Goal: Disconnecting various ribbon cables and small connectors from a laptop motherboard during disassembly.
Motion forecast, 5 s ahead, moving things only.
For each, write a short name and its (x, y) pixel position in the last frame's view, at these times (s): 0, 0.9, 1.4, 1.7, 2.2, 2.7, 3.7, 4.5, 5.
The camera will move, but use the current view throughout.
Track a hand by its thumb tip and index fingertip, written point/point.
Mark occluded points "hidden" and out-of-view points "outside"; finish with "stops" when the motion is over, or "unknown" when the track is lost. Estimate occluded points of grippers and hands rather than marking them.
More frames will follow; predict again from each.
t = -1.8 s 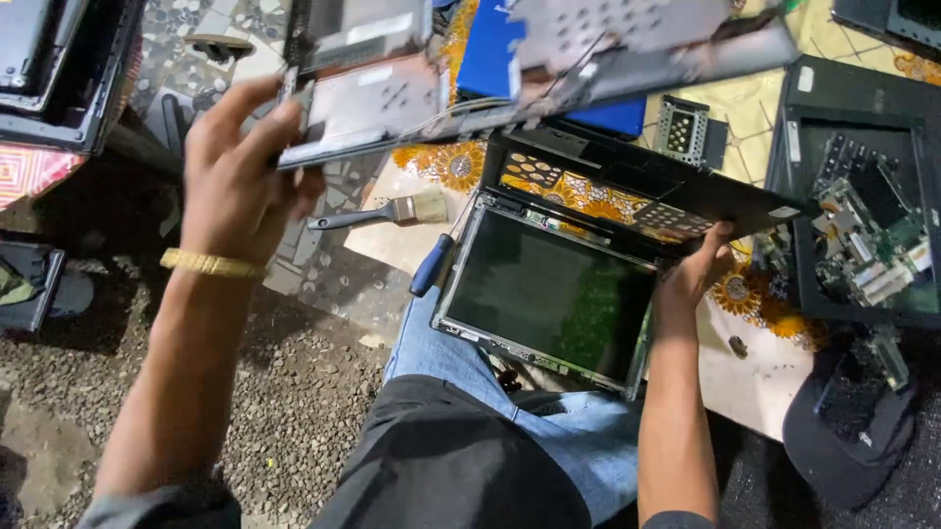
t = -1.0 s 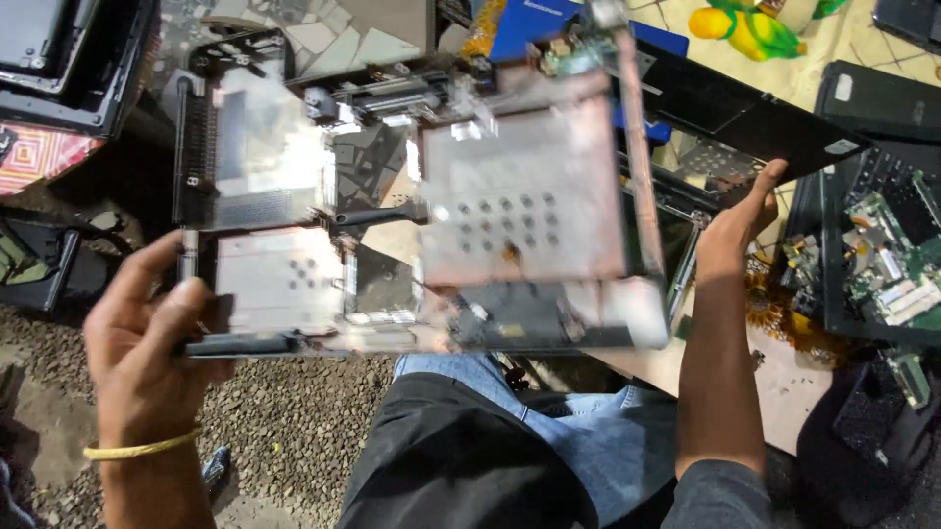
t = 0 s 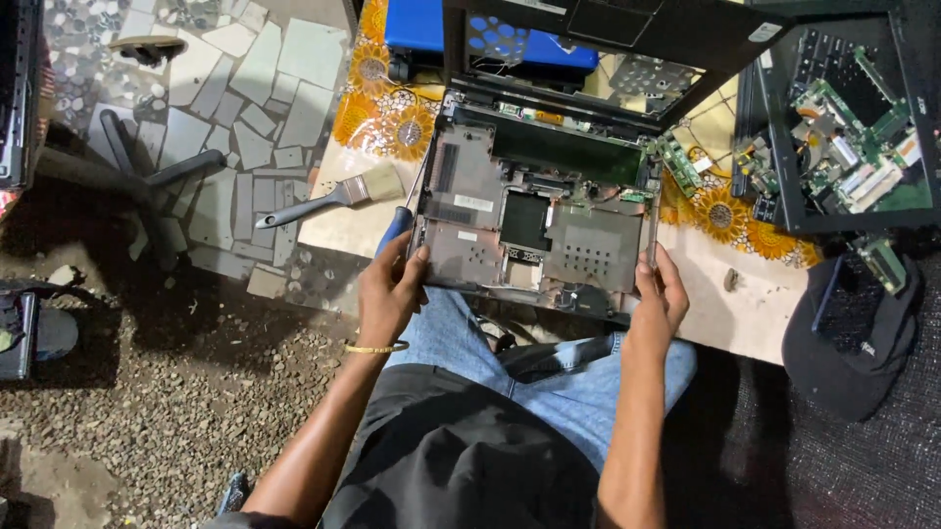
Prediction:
left hand: (420, 250)/(418, 236) (419, 261)/(409, 226) (419, 260)/(411, 232) (419, 258)/(409, 235) (422, 261)/(417, 241) (419, 258)/(417, 239) (403, 258)/(405, 238) stops
right hand: (639, 265)/(656, 246) (619, 265)/(643, 242) (626, 260)/(647, 239) (626, 258)/(639, 238) (634, 262)/(654, 236) (632, 261)/(651, 241) (647, 255)/(654, 251) (640, 259)/(647, 256) (639, 262)/(646, 260)

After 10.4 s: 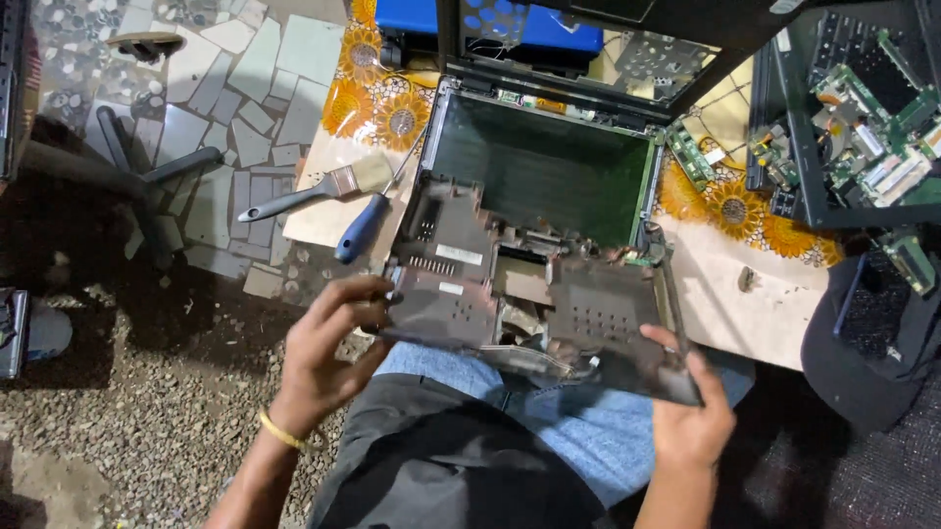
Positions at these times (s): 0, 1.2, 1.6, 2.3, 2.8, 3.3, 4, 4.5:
laptop bottom case with copper-grey interior: (529, 301) (518, 351) (515, 344) (520, 270) (523, 271) (523, 273) (535, 270) (531, 264)
left hand: (395, 338)/(390, 319) (384, 355)/(376, 372) (389, 329)/(384, 333) (400, 302)/(394, 280) (363, 285)/(389, 281) (421, 306)/(421, 308) (424, 299)/(426, 312) (400, 297)/(408, 302)
right hand: (697, 363)/(656, 329) (627, 409)/(605, 406) (620, 401)/(607, 404) (636, 316)/(634, 319) (675, 337)/(668, 329) (732, 247)/(723, 242) (697, 154)/(711, 126) (689, 164)/(697, 143)

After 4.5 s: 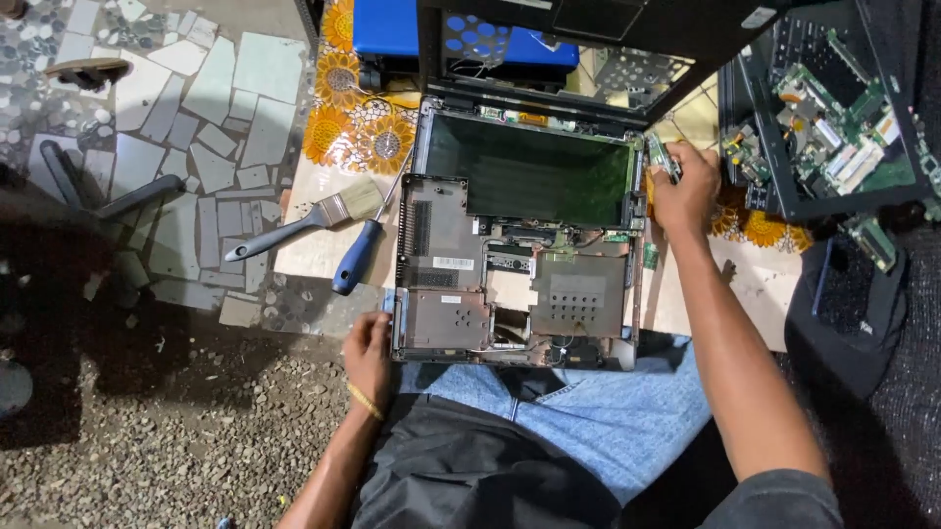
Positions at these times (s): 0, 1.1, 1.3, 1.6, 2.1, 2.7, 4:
laptop bottom case with copper-grey interior: (515, 276) (456, 299) (398, 271) (175, 167) (236, 28) (499, 17) (458, 61)
black laptop palmrest hinged to a screen: (576, 51) (576, 51) (571, 49) (574, 77) (521, 192) (518, 213) (516, 212)
green circuit board with ports: (663, 159) (806, 68) (788, 38) (789, 97) (675, 298) (635, 323) (624, 286)
left hand: (386, 319)/(394, 323) (326, 360)/(333, 342) (257, 350)/(263, 328) (36, 303)/(49, 292) (109, 47)/(123, 64) outside (346, 258)/(330, 245)
right hand: (658, 170)/(665, 150) outside/(807, 8) outside/(773, 13) (764, 68)/(775, 87) (647, 277)/(667, 262) (609, 309)/(642, 308) (592, 295)/(617, 269)

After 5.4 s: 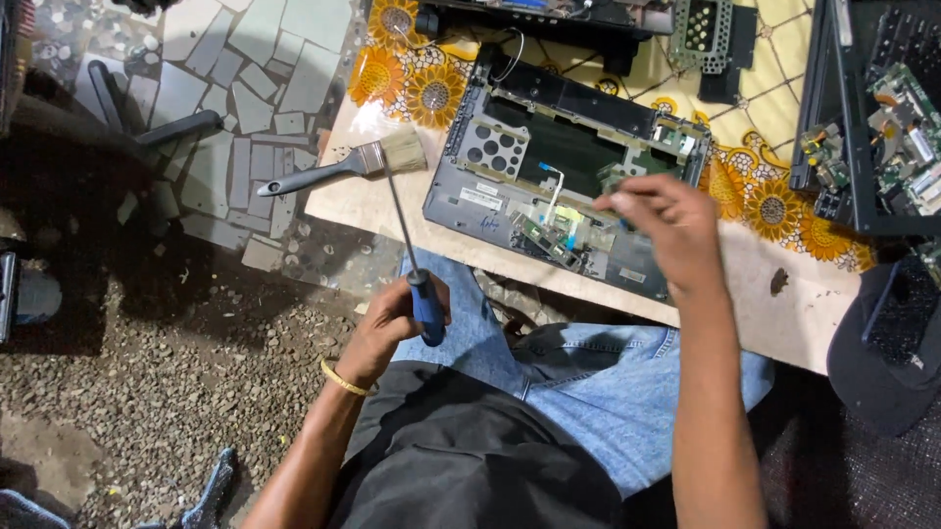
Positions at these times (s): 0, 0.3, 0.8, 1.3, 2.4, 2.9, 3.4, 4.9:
blue-handled screwdriver: (416, 272) (441, 266) (433, 277) (434, 288) (434, 288) (404, 236) (416, 196) (434, 133)
narrow circuit board with white-blue ribbon cable: (617, 191) (646, 214) (512, 126) (472, 130) (481, 134) (484, 114) (484, 138) (474, 141)
left hand: (425, 333)/(444, 302) (435, 317)/(455, 297) (435, 326)/(451, 311) (435, 340)/(452, 318) (444, 329)/(455, 317) (420, 292)/(420, 270) (451, 225)/(432, 194) (458, 172)/(450, 161)
right hand: (614, 196)/(615, 180) (646, 216)/(651, 194) (512, 130)/(525, 120) (478, 128)/(486, 128) (475, 111)/(482, 128) (487, 110)/(492, 111) (487, 119)/(490, 129) (474, 144)/(474, 148)

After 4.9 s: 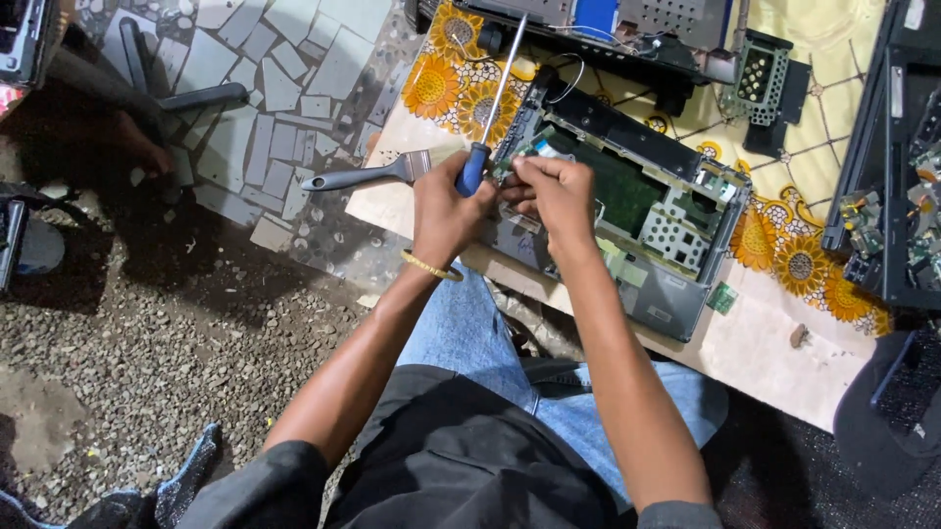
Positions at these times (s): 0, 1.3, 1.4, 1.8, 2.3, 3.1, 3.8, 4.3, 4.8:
blue-handled screwdriver: (481, 145) (438, 189) (439, 191) (454, 191) (485, 196) (458, 207) (488, 165) (480, 168) (490, 168)
narrow circuit board with white-blue ribbon cable: (518, 159) (520, 144) (522, 144) (524, 143) (528, 139) (519, 142) stops
left hand: (497, 187)/(490, 174) (445, 222)/(452, 207) (443, 228)/(451, 211) (458, 228)/(463, 206) (480, 238)/(484, 185) (464, 241)/(470, 222) (483, 204)/(485, 170) (486, 204)/(481, 180) (496, 206)/(487, 176)
right hand: (517, 161)/(515, 165) (521, 152)/(527, 167) (519, 153)/(527, 165) (522, 146)/(544, 151) (522, 146)/(542, 162) (520, 151)/(535, 127) (511, 165)/(528, 120) (527, 127)/(528, 115) (530, 120)/(535, 108)

